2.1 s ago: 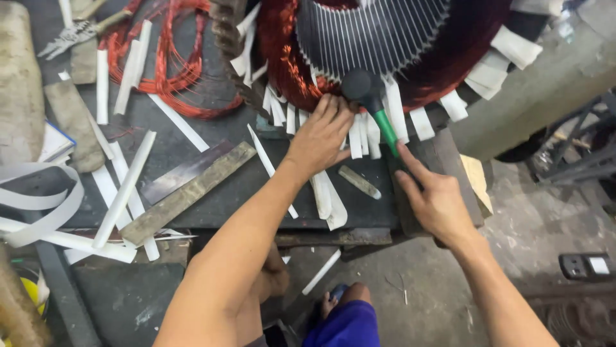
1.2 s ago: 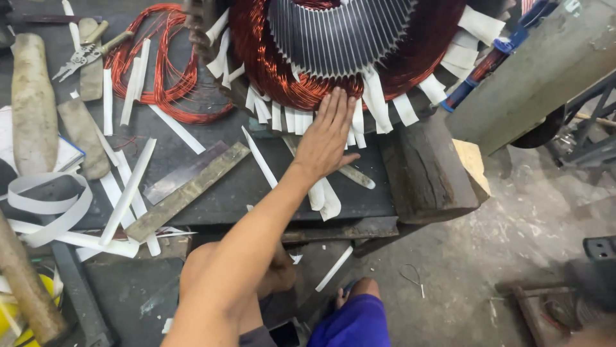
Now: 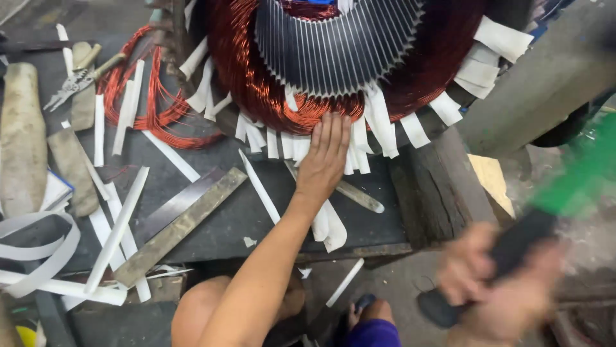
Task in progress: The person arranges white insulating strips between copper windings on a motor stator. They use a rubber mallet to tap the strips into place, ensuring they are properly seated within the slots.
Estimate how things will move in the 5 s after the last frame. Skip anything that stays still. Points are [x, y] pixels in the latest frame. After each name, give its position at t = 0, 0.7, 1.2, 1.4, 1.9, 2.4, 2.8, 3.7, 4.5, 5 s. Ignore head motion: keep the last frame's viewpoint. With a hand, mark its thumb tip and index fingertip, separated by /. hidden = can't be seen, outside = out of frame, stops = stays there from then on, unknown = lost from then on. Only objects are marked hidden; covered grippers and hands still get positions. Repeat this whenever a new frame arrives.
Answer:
rubber mallet with green and black handle: [549, 204] [584, 254] [537, 320] [500, 204] [538, 240] [586, 259] [407, 168] hidden [370, 165] [608, 180]
left hand: [331, 144]/[346, 117] [336, 139]/[347, 113] [335, 140]/[345, 114] [337, 139]/[346, 114] [339, 139]/[348, 112] [342, 140]/[357, 113] [346, 138]/[358, 112] [324, 174]/[304, 101] [314, 166]/[297, 106] [312, 149]/[325, 118]
right hand: [519, 233]/[472, 262] [611, 243]/[588, 251] [488, 253]/[459, 279] [336, 208]/[330, 193] [355, 197]/[339, 183] [608, 282]/[537, 258] [410, 198]/[381, 181] outside [385, 212]/[383, 213] outside

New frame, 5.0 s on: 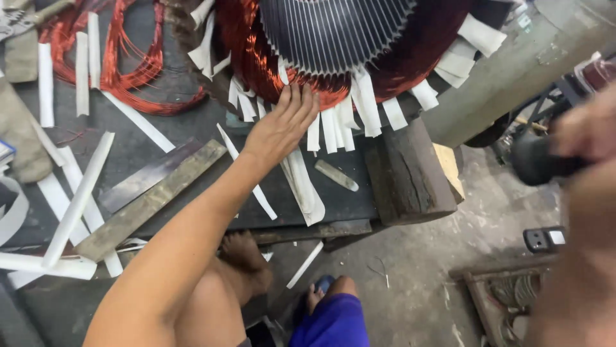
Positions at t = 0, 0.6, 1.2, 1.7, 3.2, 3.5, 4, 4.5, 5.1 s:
rubber mallet with green and black handle: [549, 159] [440, 90] [387, 118] [378, 131] [426, 141] [350, 145] [307, 154] [323, 139] [353, 135]
left hand: [302, 125]/[319, 94] [301, 112]/[315, 94] [301, 110]/[311, 90] [296, 109]/[300, 87] [324, 136]/[349, 103] [327, 149]/[345, 103] [320, 150]/[336, 107] [325, 144]/[345, 103] [331, 131]/[341, 105]
right hand: [614, 148]/[593, 153] [412, 129]/[425, 133] [392, 143]/[400, 167] [382, 167]/[385, 179] [406, 156]/[373, 163] [364, 171]/[346, 190] [312, 190]/[309, 206] [321, 160]/[306, 187] [347, 150]/[325, 174]

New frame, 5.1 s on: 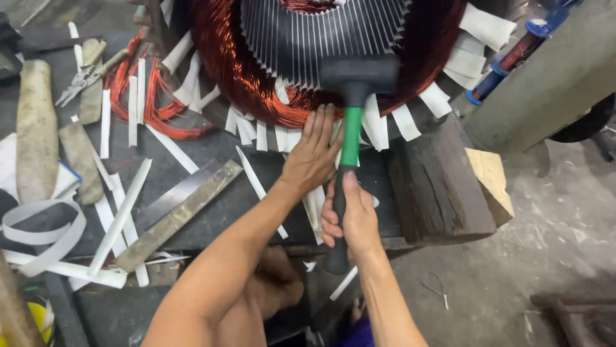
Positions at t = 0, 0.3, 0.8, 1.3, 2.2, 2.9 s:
rubber mallet with green and black handle: [349, 156] [337, 157] [548, 169] [539, 149] [384, 148] [409, 261]
left hand: [339, 151]/[347, 124] [334, 152]/[350, 121] [328, 141]/[347, 120] [324, 153]/[335, 113] [287, 137]/[298, 111] [285, 167]/[293, 131]
right hand: [342, 172]/[322, 198] [336, 169]/[320, 196] [506, 194]/[457, 205] [495, 194]/[461, 206] [398, 172]/[425, 180] [415, 294]/[416, 284]

